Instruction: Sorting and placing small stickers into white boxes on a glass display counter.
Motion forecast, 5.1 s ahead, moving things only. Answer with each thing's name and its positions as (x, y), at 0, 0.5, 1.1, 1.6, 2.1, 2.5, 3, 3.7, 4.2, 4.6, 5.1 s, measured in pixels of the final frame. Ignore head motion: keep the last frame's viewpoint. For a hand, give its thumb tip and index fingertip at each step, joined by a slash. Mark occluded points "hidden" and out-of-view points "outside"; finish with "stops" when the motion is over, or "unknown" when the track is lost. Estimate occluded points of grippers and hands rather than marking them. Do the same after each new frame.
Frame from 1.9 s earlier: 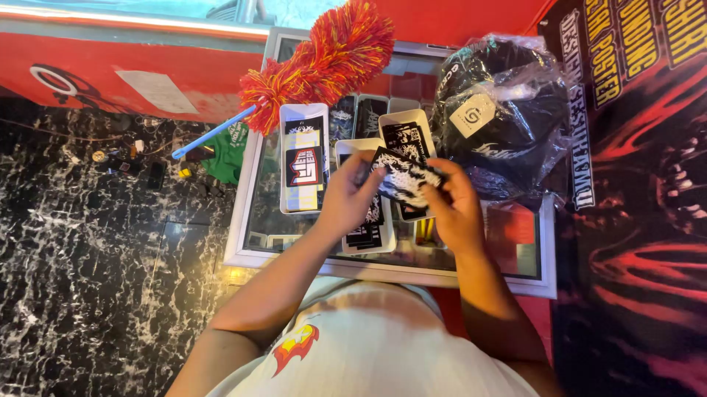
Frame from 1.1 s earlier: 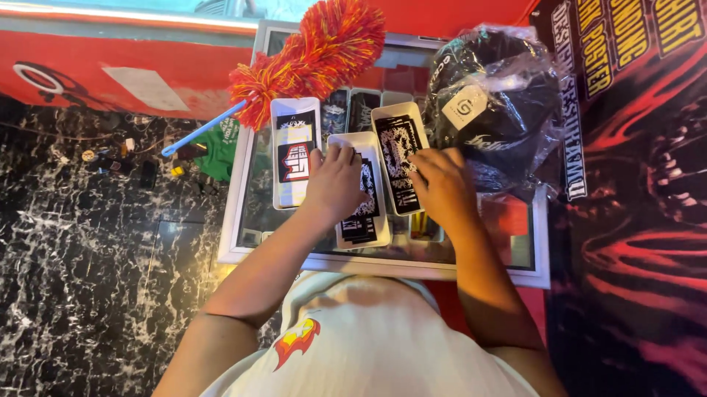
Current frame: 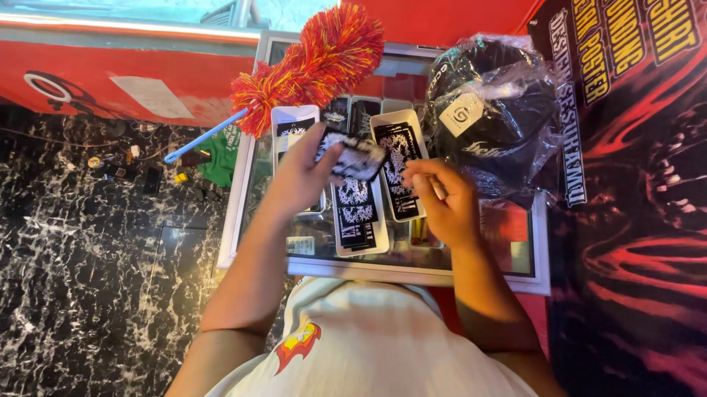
black sticker with white logo: (351, 156) (385, 159) (390, 163) (380, 173) (371, 178) (387, 160) (385, 168) (373, 160) (371, 157) (366, 154) (389, 151)
left hand: (341, 149)/(346, 143) (373, 158)/(383, 142) (368, 156)/(378, 146) (370, 158)/(381, 141) (373, 163)/(384, 143) (363, 164)/(363, 131) (382, 164)/(394, 143) (372, 153)/(380, 140) (354, 149)/(365, 132) (394, 172)/(403, 164) (366, 146)/(375, 130)
right hand: (414, 176)/(406, 169) (416, 152)/(413, 141) (403, 173)/(407, 185) (425, 169)/(432, 144) (390, 169)/(385, 152) (417, 159)/(413, 150) (399, 168)/(394, 160) (408, 157)/(402, 141) (402, 160)/(416, 132) (410, 169)/(401, 156) (414, 158)/(412, 152)

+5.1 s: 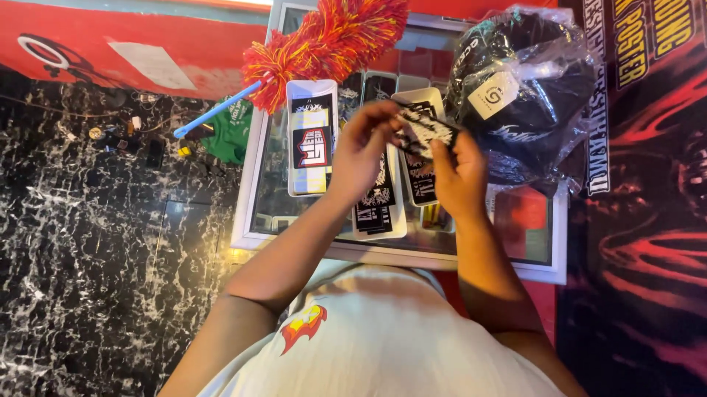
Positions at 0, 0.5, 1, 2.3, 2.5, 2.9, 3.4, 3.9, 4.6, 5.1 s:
black sticker with white logo: (424, 135) (420, 145) (416, 133) (406, 149) (400, 145) (401, 151) (429, 143) (412, 150) (417, 134) (407, 147)
left hand: (387, 126)/(397, 110) (402, 139)/(411, 119) (388, 132)/(402, 107) (399, 142)/(412, 142) (390, 133)/(397, 130) (382, 133)/(376, 105) (386, 142)/(394, 131) (391, 140)/(404, 131) (371, 130)/(367, 110) (398, 142)/(401, 135)
right hand: (435, 140)/(433, 134) (435, 150)/(428, 127) (438, 137)/(450, 113) (390, 167)/(396, 129) (402, 168)/(412, 134) (420, 161)/(408, 143) (442, 149)/(438, 151) (420, 162)/(411, 149) (443, 144)/(447, 126) (429, 142)/(445, 115)

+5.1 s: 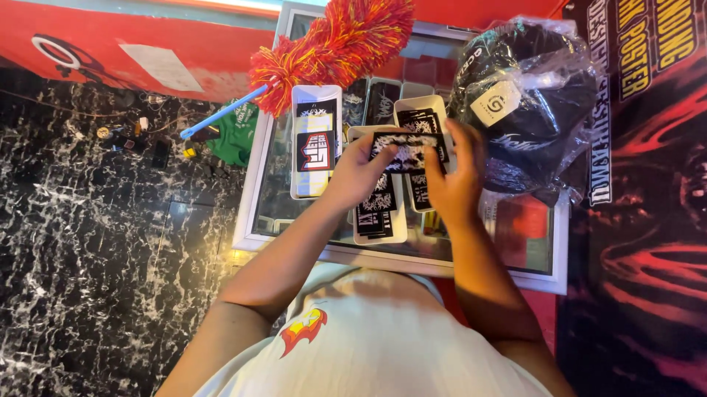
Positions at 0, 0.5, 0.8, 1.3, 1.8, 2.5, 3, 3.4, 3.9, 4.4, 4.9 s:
black sticker with white logo: (407, 152) (404, 146) (424, 131) (414, 154) (427, 150) (411, 153) (414, 158) (426, 163) (425, 157) (410, 167) (421, 154)
left hand: (398, 147)/(401, 140) (397, 139)/(403, 132) (375, 127)/(374, 114) (396, 155)/(407, 132) (403, 154)/(402, 128) (393, 146)/(400, 131) (390, 158)/(408, 141) (400, 168)/(416, 170) (399, 148)/(392, 122) (399, 165)/(404, 149) (401, 151)/(390, 119)
right hand: (429, 147)/(445, 122) (416, 152)/(428, 121) (451, 146)/(449, 151) (425, 141)/(425, 118) (437, 158)/(433, 140) (426, 155)/(433, 139) (409, 171)/(399, 145) (452, 158)/(435, 144) (435, 167)/(451, 135) (422, 162)/(431, 139) (438, 168)/(441, 159)

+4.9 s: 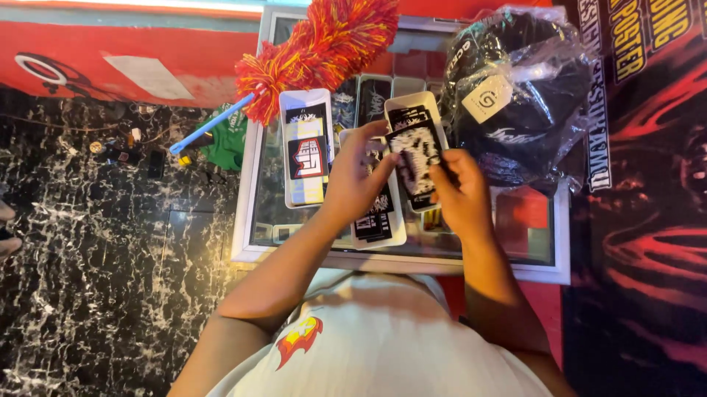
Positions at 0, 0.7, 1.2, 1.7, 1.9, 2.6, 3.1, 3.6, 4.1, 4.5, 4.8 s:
black sticker with white logo: (378, 193) (378, 193) (372, 182) (381, 171) (382, 156) (414, 160) (426, 154) (407, 160) (416, 173) (421, 170) (425, 160)
left hand: (396, 156)/(383, 124) (376, 194)/(376, 152) (376, 183)/(375, 142) (366, 161)/(364, 146) (357, 145)/(357, 136) (376, 149)/(378, 123) (403, 163)/(414, 154) (378, 145)/(383, 121) (397, 176)/(409, 186) (417, 184)/(410, 147) (422, 175)/(391, 123)
right hand: (435, 169)/(438, 160) (423, 137)/(413, 127) (412, 166)/(409, 153) (417, 162)/(412, 150) (403, 184)/(396, 173) (422, 158)/(424, 146) (430, 160)/(430, 147) (445, 150)/(457, 130) (439, 154)/(430, 138) (435, 163)/(442, 139) (437, 156)/(442, 130)

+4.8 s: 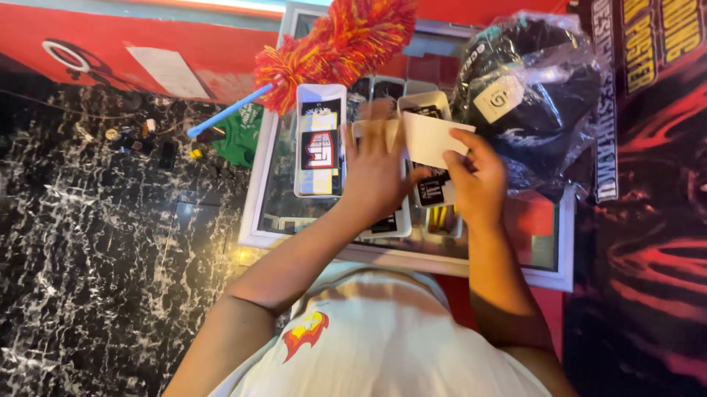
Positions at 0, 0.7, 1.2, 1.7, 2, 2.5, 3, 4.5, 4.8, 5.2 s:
black sticker with white logo: (437, 141) (419, 150) (417, 156) (413, 157) (401, 145) (431, 140) (444, 139) (429, 146) (428, 150) (412, 148)
left hand: (431, 171)/(404, 119) (404, 149)/(404, 134) (420, 164)/(413, 117) (400, 145)/(406, 121) (382, 141)/(383, 114) (412, 155)/(418, 123) (396, 157)/(382, 108) (411, 190)/(433, 151) (404, 156)/(378, 107) (399, 149)/(403, 139)
right hand: (446, 154)/(453, 129) (457, 160)/(463, 155) (448, 147)/(440, 136) (448, 140)/(437, 133) (416, 167)/(432, 122) (435, 159)/(427, 142) (461, 157)/(453, 136) (439, 153)/(438, 138) (444, 151)/(448, 132) (422, 151)/(431, 123)

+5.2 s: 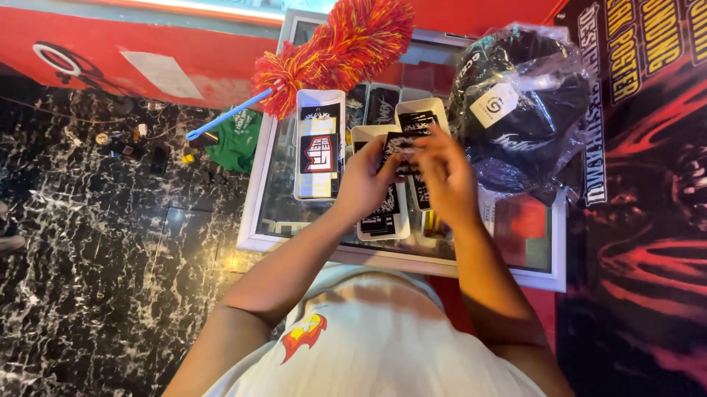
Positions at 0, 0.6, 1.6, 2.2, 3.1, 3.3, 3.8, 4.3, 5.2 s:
black sticker with white logo: (411, 152) (427, 150) (426, 150) (420, 156) (426, 165) (425, 167) (399, 162) (405, 170) (406, 151)
left hand: (399, 153)/(402, 143) (385, 164)/(381, 118) (422, 184)/(439, 146) (404, 155)/(404, 134) (388, 162)/(409, 148) (391, 159)/(401, 151) (401, 158)/(401, 153) (397, 165)/(400, 151) (384, 163)/(394, 149)
right hand: (421, 155)/(430, 127) (449, 157)/(462, 126) (445, 154)/(451, 130) (447, 159)/(452, 136) (451, 161)/(460, 143) (454, 164)/(463, 146) (401, 177)/(403, 153) (422, 180)/(421, 160) (457, 176)/(451, 166)

